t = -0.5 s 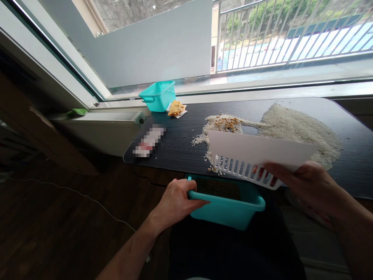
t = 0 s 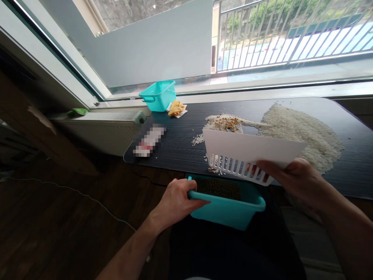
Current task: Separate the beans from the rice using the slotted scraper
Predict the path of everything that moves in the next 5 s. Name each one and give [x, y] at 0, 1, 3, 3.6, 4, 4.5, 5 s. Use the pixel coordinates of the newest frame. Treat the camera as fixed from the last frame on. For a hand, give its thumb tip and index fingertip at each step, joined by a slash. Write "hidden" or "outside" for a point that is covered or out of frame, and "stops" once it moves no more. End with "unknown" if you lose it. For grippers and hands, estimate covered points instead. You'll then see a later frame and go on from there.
white slotted scraper: [249, 155] [247, 157] hidden [282, 139] [259, 136] [252, 146] [240, 137]
teal plastic tub with beans: [226, 202] [225, 202] [225, 204] [227, 204] [230, 205] [233, 207] [235, 208]
small pile of mixed rice and beans: [219, 127] [220, 128] [221, 134] [220, 133] [216, 136] [216, 138] [218, 143]
left hand: [203, 200]/[189, 199] [203, 200]/[188, 199] [202, 199]/[190, 200] [203, 200]/[191, 200] [204, 201]/[192, 200] [210, 201]/[192, 199] [211, 201]/[192, 199]

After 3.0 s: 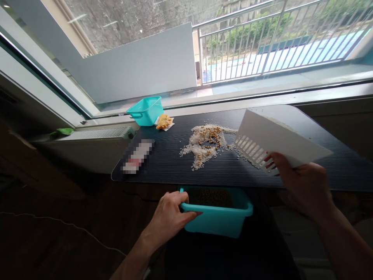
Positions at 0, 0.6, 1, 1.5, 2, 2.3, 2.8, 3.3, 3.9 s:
white slotted scraper: hidden [257, 143] [239, 142] [234, 152] [222, 145] [229, 154] [240, 157] [241, 158] [244, 161]
teal plastic tub with beans: [216, 212] [217, 212] [220, 212] [222, 214] stops
small pile of mixed rice and beans: [205, 143] [205, 143] [202, 145] [202, 148] [204, 152] [204, 142] stops
left hand: [194, 210]/[181, 212] [194, 211]/[182, 212] [196, 212]/[183, 213] [201, 211]/[183, 211] stops

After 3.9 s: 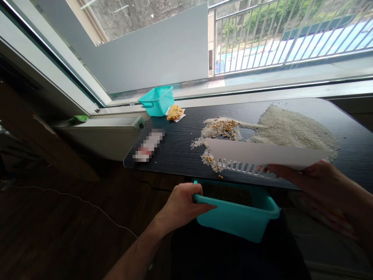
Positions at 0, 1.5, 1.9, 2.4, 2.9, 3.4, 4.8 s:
white slotted scraper: [262, 158] [260, 168] [277, 148] [267, 151] [265, 156] [268, 158] [257, 161]
right hand: [264, 168]/[261, 169] [265, 176]/[259, 173] [277, 155]/[282, 165] [266, 158]/[275, 167] [266, 164]/[270, 169] [268, 166]/[274, 170] [261, 171]/[259, 169]

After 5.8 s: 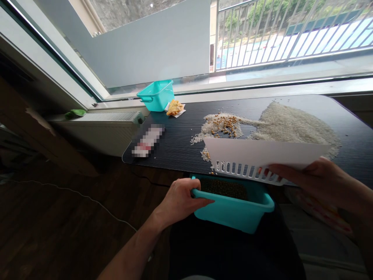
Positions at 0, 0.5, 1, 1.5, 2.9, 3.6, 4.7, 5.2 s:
white slotted scraper: [261, 159] [251, 160] [255, 157] [281, 146] [245, 169] [248, 144] [235, 142] [247, 148]
teal plastic tub with beans: [231, 204] [231, 204] [230, 204] [230, 204] [229, 206] [224, 202] [222, 202] [221, 201]
small pile of mixed rice and beans: [218, 131] [219, 129] [213, 131] [216, 134] [220, 129] [208, 133] [215, 123] [215, 124]
left hand: [210, 200]/[191, 198] [210, 200]/[191, 198] [209, 199]/[191, 199] [207, 199]/[191, 198] [207, 199]/[190, 198] [203, 198]/[186, 199] [201, 198]/[183, 198] [201, 197]/[183, 198]
right hand: [271, 168]/[262, 168] [259, 169]/[250, 166] [252, 169]/[253, 173] [274, 157]/[276, 166] [245, 181]/[242, 180] [245, 153]/[248, 161] [237, 150]/[239, 158] [247, 157]/[250, 162]

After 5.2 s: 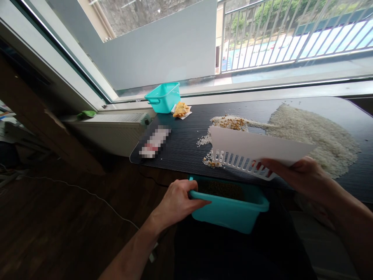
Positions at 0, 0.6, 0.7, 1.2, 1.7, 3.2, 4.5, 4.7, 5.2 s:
white slotted scraper: [255, 152] [259, 152] [263, 151] [252, 151] [244, 149] [252, 155] [236, 158] [232, 158] [232, 154]
teal plastic tub with beans: [228, 205] [228, 204] [228, 204] [228, 204] [228, 204] [224, 202] [224, 202] [224, 202] [219, 199]
left hand: [207, 200]/[189, 200] [208, 200]/[189, 200] [208, 200]/[190, 201] [207, 199]/[189, 200] [207, 199]/[189, 200] [205, 198]/[186, 199] [205, 199]/[187, 199] [205, 198]/[187, 199] [200, 196]/[184, 198]
right hand: [256, 161]/[258, 166] [258, 162]/[263, 170] [259, 160]/[265, 168] [251, 161]/[256, 166] [249, 158]/[253, 164] [258, 165]/[253, 166] [245, 168]/[240, 170] [238, 166]/[234, 170] [235, 167]/[233, 172]

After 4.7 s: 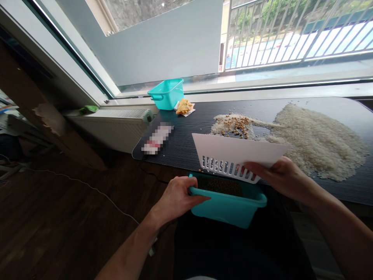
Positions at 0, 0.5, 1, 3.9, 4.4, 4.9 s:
white slotted scraper: [237, 156] [237, 153] [245, 152] hidden [249, 139] [296, 140]
teal plastic tub with beans: [226, 201] [221, 197] [217, 196] [242, 207] [244, 208] [247, 210]
small pile of mixed rice and beans: [232, 128] [232, 125] [232, 125] hidden [228, 142] [227, 138]
left hand: [207, 196]/[189, 196] [202, 193]/[186, 195] [198, 192]/[183, 193] [221, 197]/[203, 196] [221, 198]/[203, 196] [223, 200]/[205, 199]

